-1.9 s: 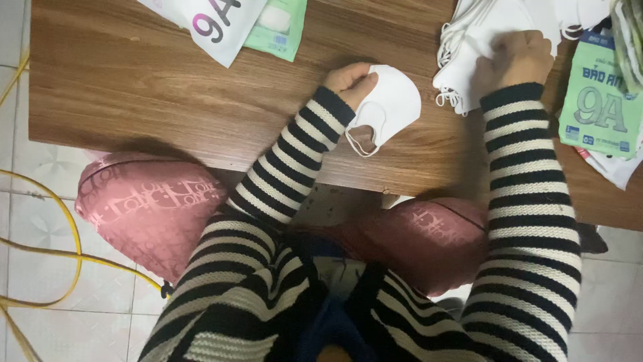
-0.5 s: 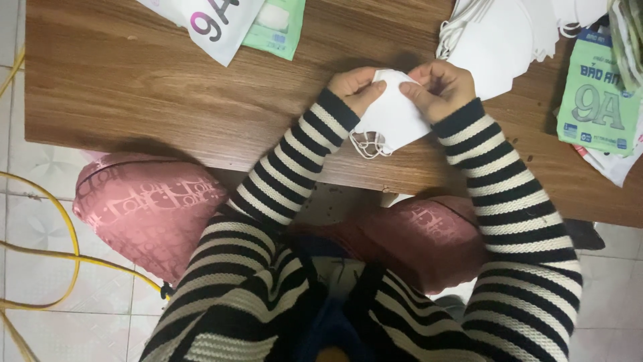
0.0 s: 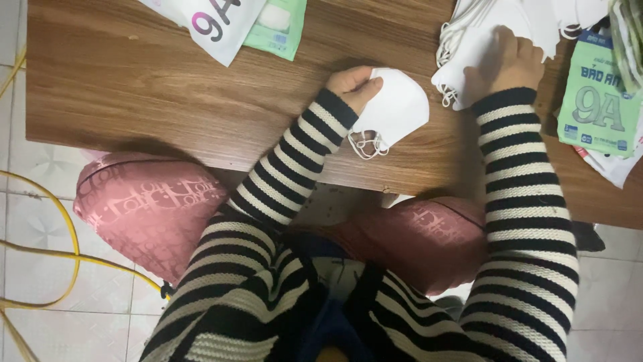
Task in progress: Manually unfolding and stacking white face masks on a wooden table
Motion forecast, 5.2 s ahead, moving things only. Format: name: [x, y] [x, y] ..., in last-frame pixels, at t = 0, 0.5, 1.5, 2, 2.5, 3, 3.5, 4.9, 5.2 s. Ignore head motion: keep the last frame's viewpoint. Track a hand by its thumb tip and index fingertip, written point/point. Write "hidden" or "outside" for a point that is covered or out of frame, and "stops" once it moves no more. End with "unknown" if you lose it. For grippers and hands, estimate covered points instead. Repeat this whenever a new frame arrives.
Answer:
white face mask: [467, 65] [465, 71] [397, 105] [398, 104] [394, 98] hidden hidden hidden hidden
white face mask: hidden hidden hidden [477, 48] [474, 53] [398, 106] [394, 100] hidden hidden
left hand: [377, 82]/[382, 77] [368, 76]/[371, 64] [375, 82]/[380, 67] [375, 82]/[381, 72] [370, 76]/[375, 63] [372, 75]/[380, 65] stops
right hand: [474, 68]/[501, 26] [493, 47]/[498, 48] [421, 75]/[424, 70] [484, 57]/[519, 15] [517, 35]/[518, 32] [413, 82]/[417, 79] [427, 68]/[428, 60] [420, 77]/[424, 74] [408, 83]/[413, 79]

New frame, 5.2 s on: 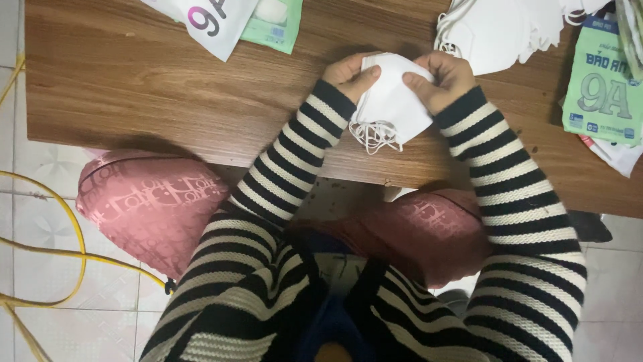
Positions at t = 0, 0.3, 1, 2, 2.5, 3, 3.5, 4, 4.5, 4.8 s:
white face mask: hidden hidden [473, 41] [404, 91] [393, 98] [398, 95] [394, 94] hidden hidden hidden
white face mask: hidden hidden hidden hidden hidden [474, 38] [468, 40] [400, 93] [390, 98] [393, 96]
left hand: [377, 73]/[382, 57] [374, 73]/[379, 57] [372, 70]/[378, 58] [368, 67]/[373, 52] [382, 74]/[381, 59] [373, 77]/[377, 57] stops
right hand: [409, 78]/[413, 74] [475, 33]/[490, 17] [505, 33]/[512, 12] [422, 75]/[427, 73] [406, 82]/[412, 80] [480, 51]/[510, 8] [497, 30]/[501, 26] [416, 78]/[419, 74] [397, 85]/[400, 80] [470, 36]/[487, 14]

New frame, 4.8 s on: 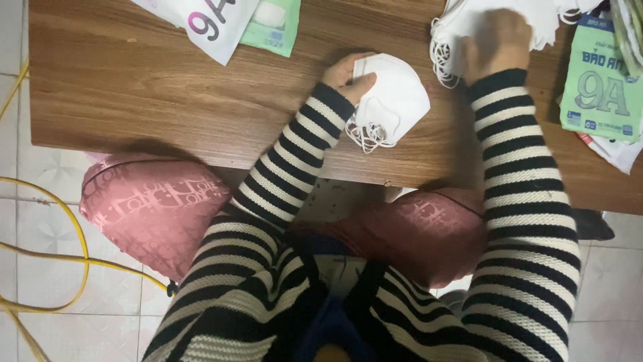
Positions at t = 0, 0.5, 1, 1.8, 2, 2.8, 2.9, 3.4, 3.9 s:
white face mask: hidden [470, 33] [470, 33] [468, 36] [444, 56] [393, 93] stops
right hand: [470, 34]/[487, 12] [478, 44]/outside [478, 47]/[508, 1] [512, 14]/[512, 8] [479, 29]/[480, 27] [427, 52]/[428, 48] [463, 34]/[469, 24] [463, 46]/[505, 11] [469, 49]/[482, 25]

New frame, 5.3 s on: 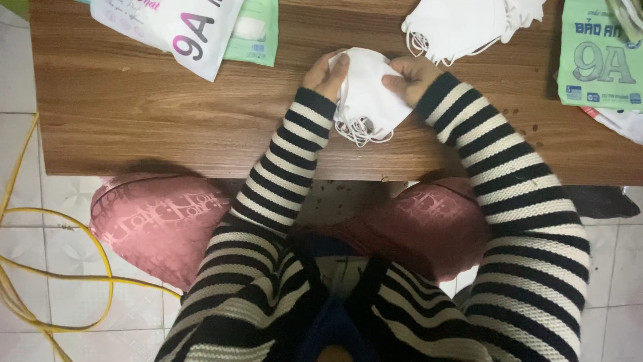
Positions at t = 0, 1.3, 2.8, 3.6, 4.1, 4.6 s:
white face mask: hidden [437, 27] [356, 10] [375, 86] [381, 94] [379, 95]
left hand: [343, 58]/[344, 50] [347, 80]/[355, 65] [344, 74]/[347, 71] [349, 75]/[351, 76] [351, 76]/[353, 76] [360, 77]/[354, 80]
right hand: [387, 78]/[385, 85] [457, 22]/[464, 5] [378, 25]/[380, 21] [378, 70]/[390, 32] [392, 68]/[397, 65] [385, 70]/[394, 68]

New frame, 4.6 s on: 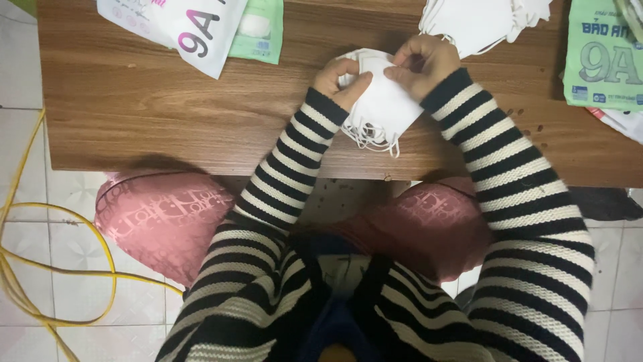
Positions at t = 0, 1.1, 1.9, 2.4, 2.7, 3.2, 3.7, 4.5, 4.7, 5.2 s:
white face mask: hidden [454, 24] [390, 86] [389, 87] [390, 86] [388, 87] hidden hidden hidden hidden
white face mask: hidden hidden hidden [459, 17] [457, 19] [458, 20] [401, 77] [392, 84] stops
white face mask: hidden hidden hidden hidden hidden hidden hidden [447, 16] [437, 30] [435, 28]
left hand: [366, 78]/[360, 80] [353, 77]/[355, 37] [358, 60]/[361, 61] [358, 68]/[358, 66] [357, 67]/[350, 61] [359, 67]/[353, 63] [353, 62]/[354, 59] stops
right hand: [392, 71]/[401, 69] [495, 14]/outside [403, 71]/[405, 69] [471, 28]/outside [482, 22]/outside outside [422, 55]/[426, 52] [456, 58]/[455, 32] [455, 26]/[466, 23] [451, 43]/[474, 5]

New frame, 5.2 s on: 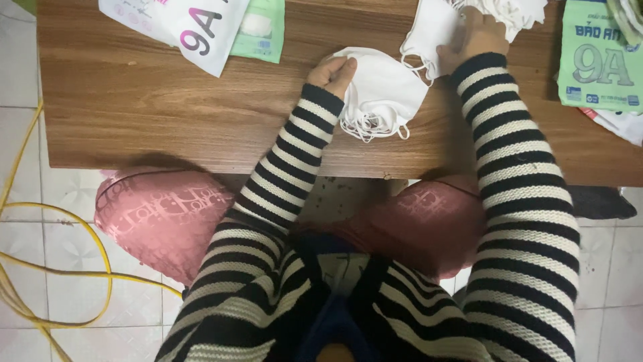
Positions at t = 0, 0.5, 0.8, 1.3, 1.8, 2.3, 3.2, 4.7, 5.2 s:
loose pile of white face masks: [510, 14] [510, 14] [510, 14] [510, 14] [510, 14] [510, 14] [493, 13] [495, 28] [459, 22]
white face mask: [430, 32] [446, 29] [429, 56] [391, 90] [388, 85] [379, 72] hidden hidden hidden
white face mask: hidden hidden hidden [434, 28] [429, 37] [447, 24] [385, 78] stops
left hand: [352, 63]/[352, 61] [353, 64]/[351, 61] [355, 64]/[355, 63] [351, 54]/[354, 58] [357, 67]/[355, 66] [338, 55]/[339, 43] [356, 66]/[358, 55] stops
right hand: [446, 47]/[467, 10] [483, 4]/outside [459, 29]/[464, 24] [401, 73]/[406, 72] [441, 55]/[463, 25] [485, 11]/outside [460, 44]/[490, 5] [553, 13]/outside [446, 50]/[469, 23]

